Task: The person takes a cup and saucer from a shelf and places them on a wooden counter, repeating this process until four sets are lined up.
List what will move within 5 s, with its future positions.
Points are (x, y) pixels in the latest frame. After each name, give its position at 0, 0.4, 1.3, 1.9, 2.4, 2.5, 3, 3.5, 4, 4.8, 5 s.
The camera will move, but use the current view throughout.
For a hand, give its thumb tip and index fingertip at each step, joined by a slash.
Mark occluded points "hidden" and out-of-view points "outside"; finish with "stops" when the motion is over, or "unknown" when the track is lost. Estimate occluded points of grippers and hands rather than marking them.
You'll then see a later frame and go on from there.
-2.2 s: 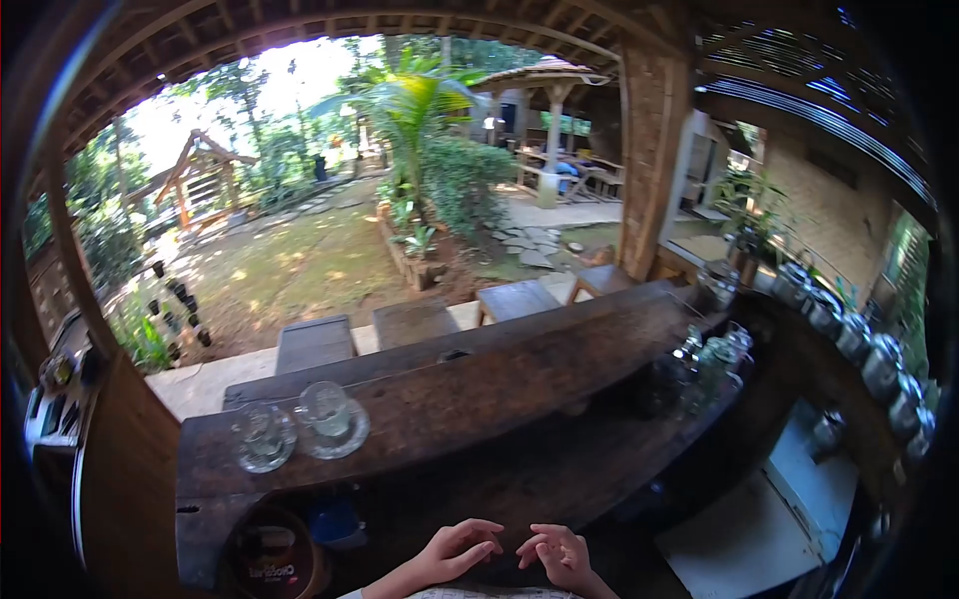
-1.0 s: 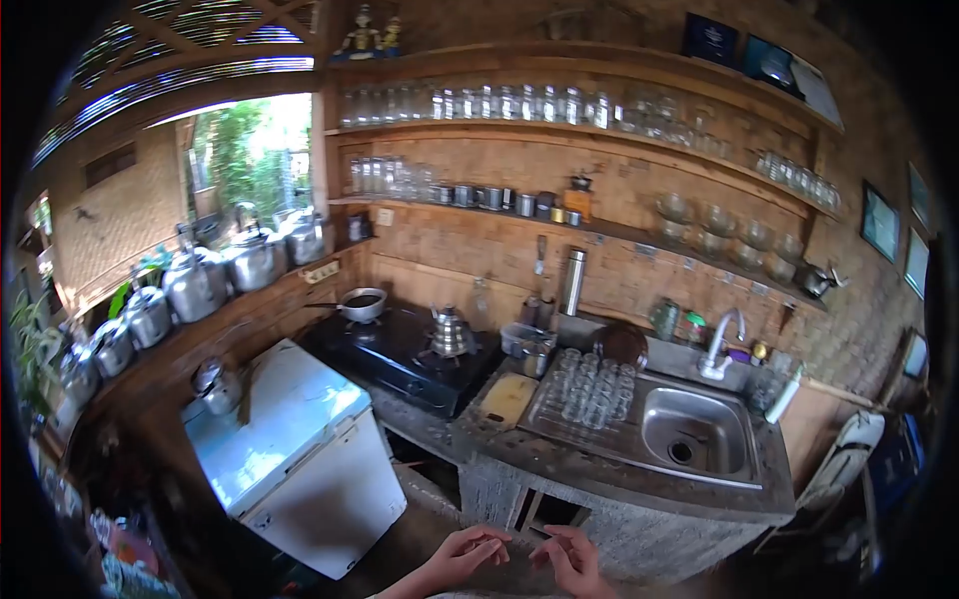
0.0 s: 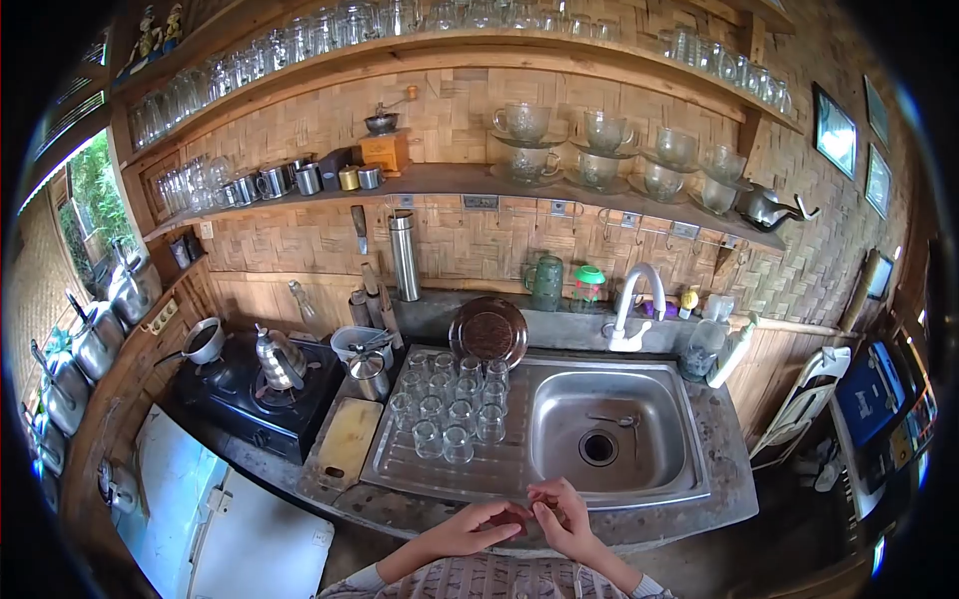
clear glass cup and saucer: (524, 127) (524, 127) (524, 127) (524, 126) (522, 118) (524, 115) (524, 158) (507, 281) (487, 396) (483, 458) (504, 468)
left hand: (516, 526)/(527, 517) (525, 481)/(537, 476) (492, 158)/(497, 150) (503, 132)/(511, 141) (497, 128)/(501, 133) (501, 126)/(507, 131) (495, 171)/(509, 172) (471, 303)/(477, 280) (453, 429)/(448, 388) (441, 475)/(445, 435) (459, 481)/(469, 440)
right hand: (540, 504)/(535, 487) (546, 465)/(541, 445) (546, 155)/(565, 149) (553, 138)/(548, 143) (554, 128)/(550, 133) (558, 127)/(554, 132) (564, 177)/(559, 175) (551, 307)/(558, 287) (529, 428)/(541, 392) (530, 479)/(531, 461) (545, 498)/(547, 481)

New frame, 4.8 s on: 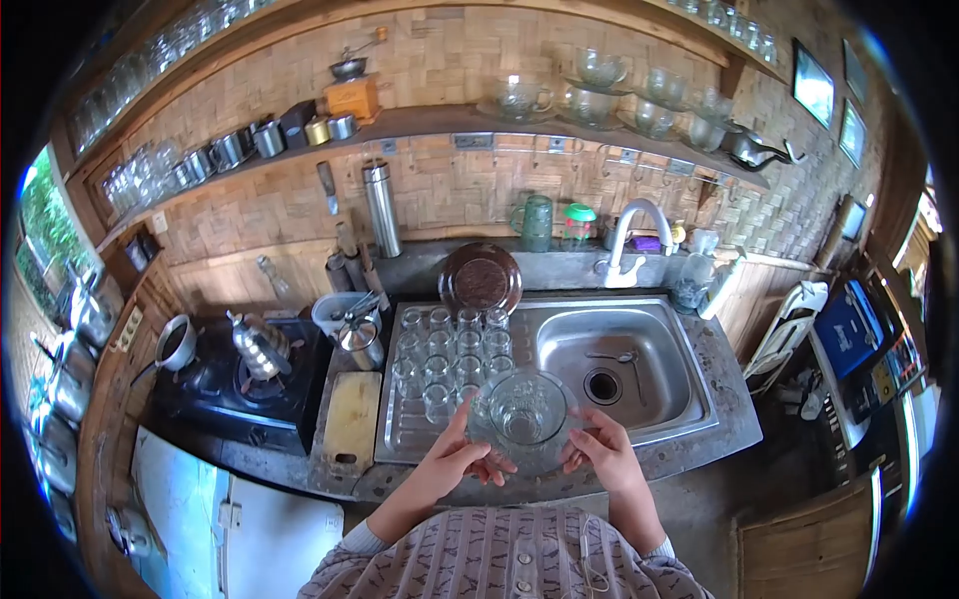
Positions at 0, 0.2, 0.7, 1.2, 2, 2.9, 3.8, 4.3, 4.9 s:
clear glass cup and saucer: (524, 418) (549, 424) (663, 490) outside hidden hidden hidden hidden hidden
left hand: (483, 445)/(474, 400) (501, 447)/(500, 400) (611, 496)/(631, 441) outside unknown
right hand: (577, 431)/(570, 413) (594, 449)/(588, 430) (679, 523)/(680, 502) outside unknown

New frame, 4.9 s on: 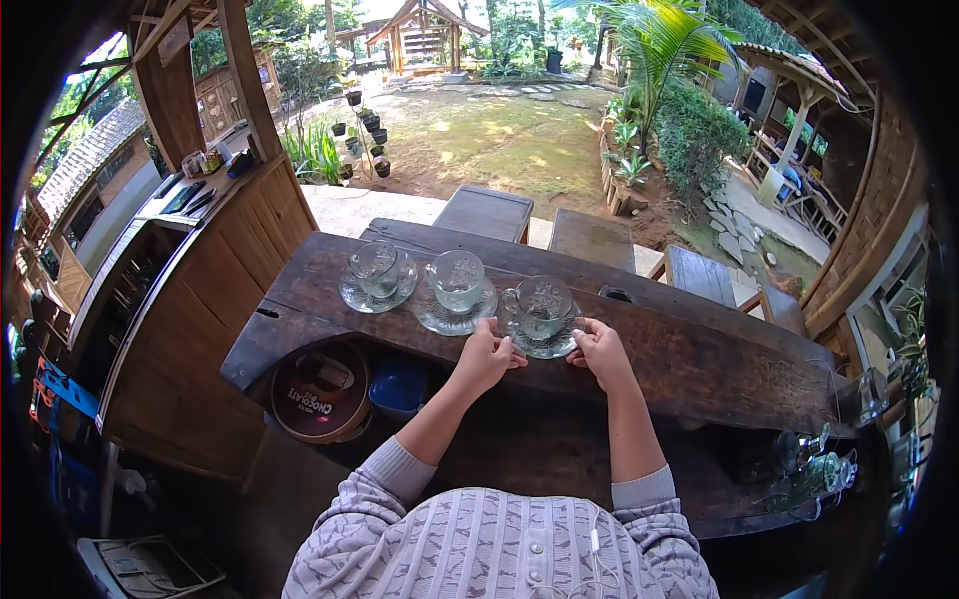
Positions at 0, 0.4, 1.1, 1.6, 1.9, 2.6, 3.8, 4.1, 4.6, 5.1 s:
left hand: (510, 338)/(500, 323) (510, 336)/(503, 323) (509, 336)/(500, 323) (505, 340)/(498, 323) (502, 351)/(498, 333) (456, 462)/(463, 492) (568, 513)/(565, 530) outside unknown
right hand: (577, 331)/(574, 323) (575, 328)/(573, 323) (574, 327)/(573, 322) (578, 335)/(583, 325) (584, 349)/(587, 341) (546, 501)/(532, 495) (588, 559)/(578, 548) outside unknown

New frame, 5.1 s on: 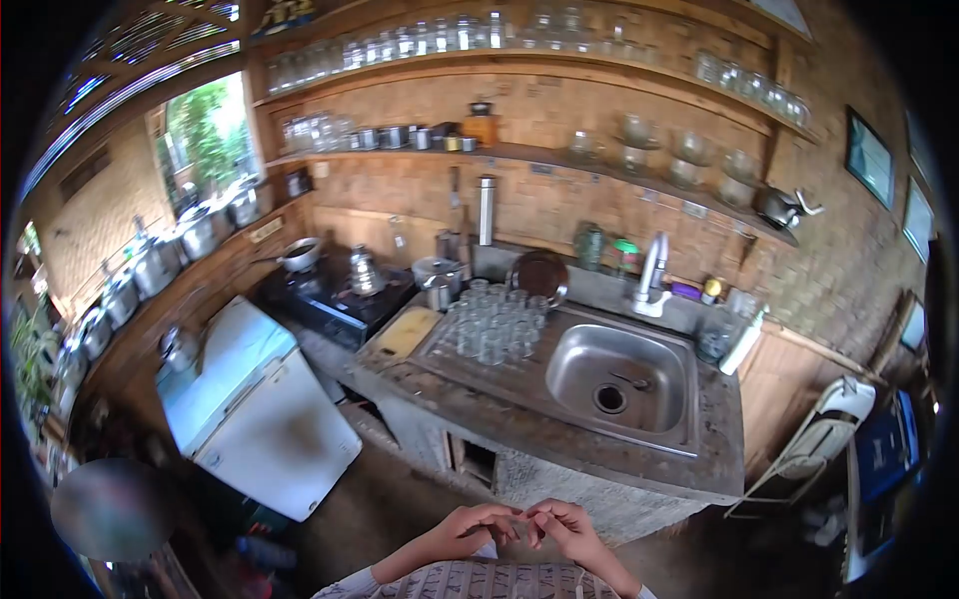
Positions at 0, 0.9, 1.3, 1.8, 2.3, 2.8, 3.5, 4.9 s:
clear glass cup and saucer: (581, 147) (581, 147) (581, 147) (581, 147) (581, 147) (580, 148) (580, 136) (548, 295)
left hand: (488, 531)/(519, 513) (565, 342)/(582, 329) (573, 248)/(579, 246) (560, 143)/(558, 148) (563, 151)/(554, 164) (561, 155)/(555, 162) (558, 139)/(558, 148) (514, 312)/(511, 297)
right hand: (539, 516)/(523, 517) (588, 344)/(579, 342) (601, 247)/(600, 241) (599, 156)/(605, 163) (595, 157)/(605, 169) (593, 157)/(605, 166) (604, 145)/(603, 154) (578, 316)/(596, 321)

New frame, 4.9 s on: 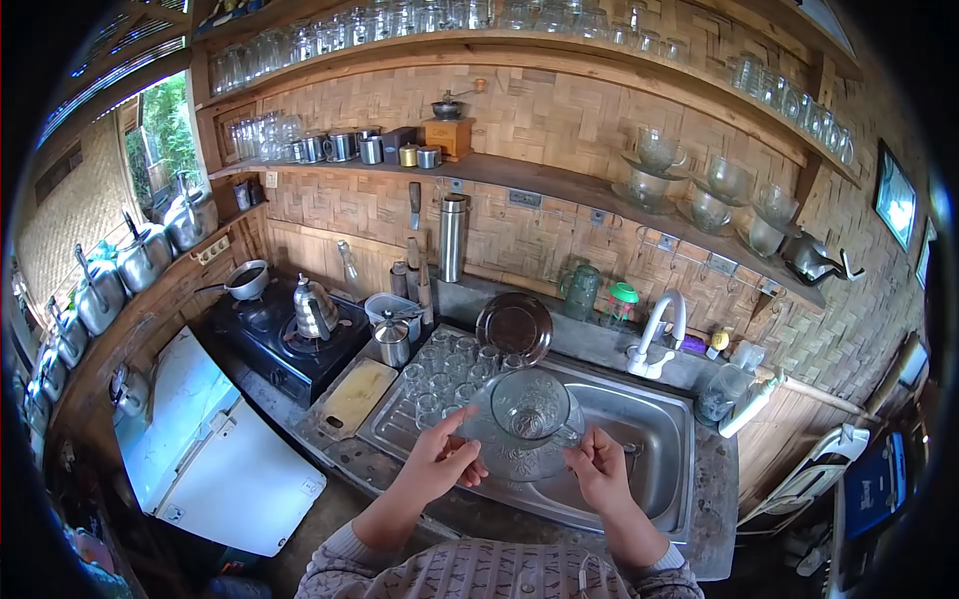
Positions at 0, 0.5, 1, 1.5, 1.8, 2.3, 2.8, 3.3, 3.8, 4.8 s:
clear glass cup and saucer: (526, 421) (568, 443) (632, 503) outside hidden hidden hidden hidden hidden hidden
left hand: (477, 444)/(474, 410) (517, 458)/(522, 424) (580, 498)/(594, 468) outside outside unknown
right hand: (566, 449)/(590, 459) (596, 483)/(613, 494) (636, 549)/(645, 565) outside unknown

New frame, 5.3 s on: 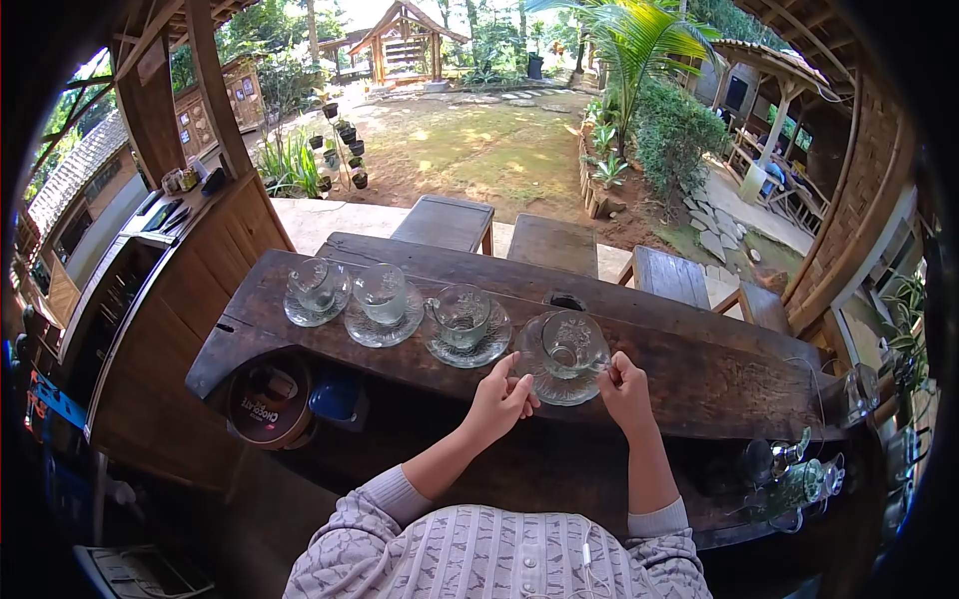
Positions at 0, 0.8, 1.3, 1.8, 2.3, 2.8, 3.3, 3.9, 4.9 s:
left hand: (531, 379)/(523, 355) (534, 370)/(515, 356) (543, 427)/(524, 388) (535, 424)/(553, 390) (498, 403)/(536, 389) (483, 390)/(518, 373) (488, 385)/(524, 373) (485, 384)/(520, 370) (478, 371)/(512, 356)
right hand: (604, 373)/(618, 378) (601, 370)/(612, 374) (615, 329)/(601, 327) (592, 316)/(578, 316) (593, 332)/(589, 315) (595, 335)/(593, 325) (603, 363)/(603, 327) (602, 354)/(599, 339) (590, 369)/(597, 327)

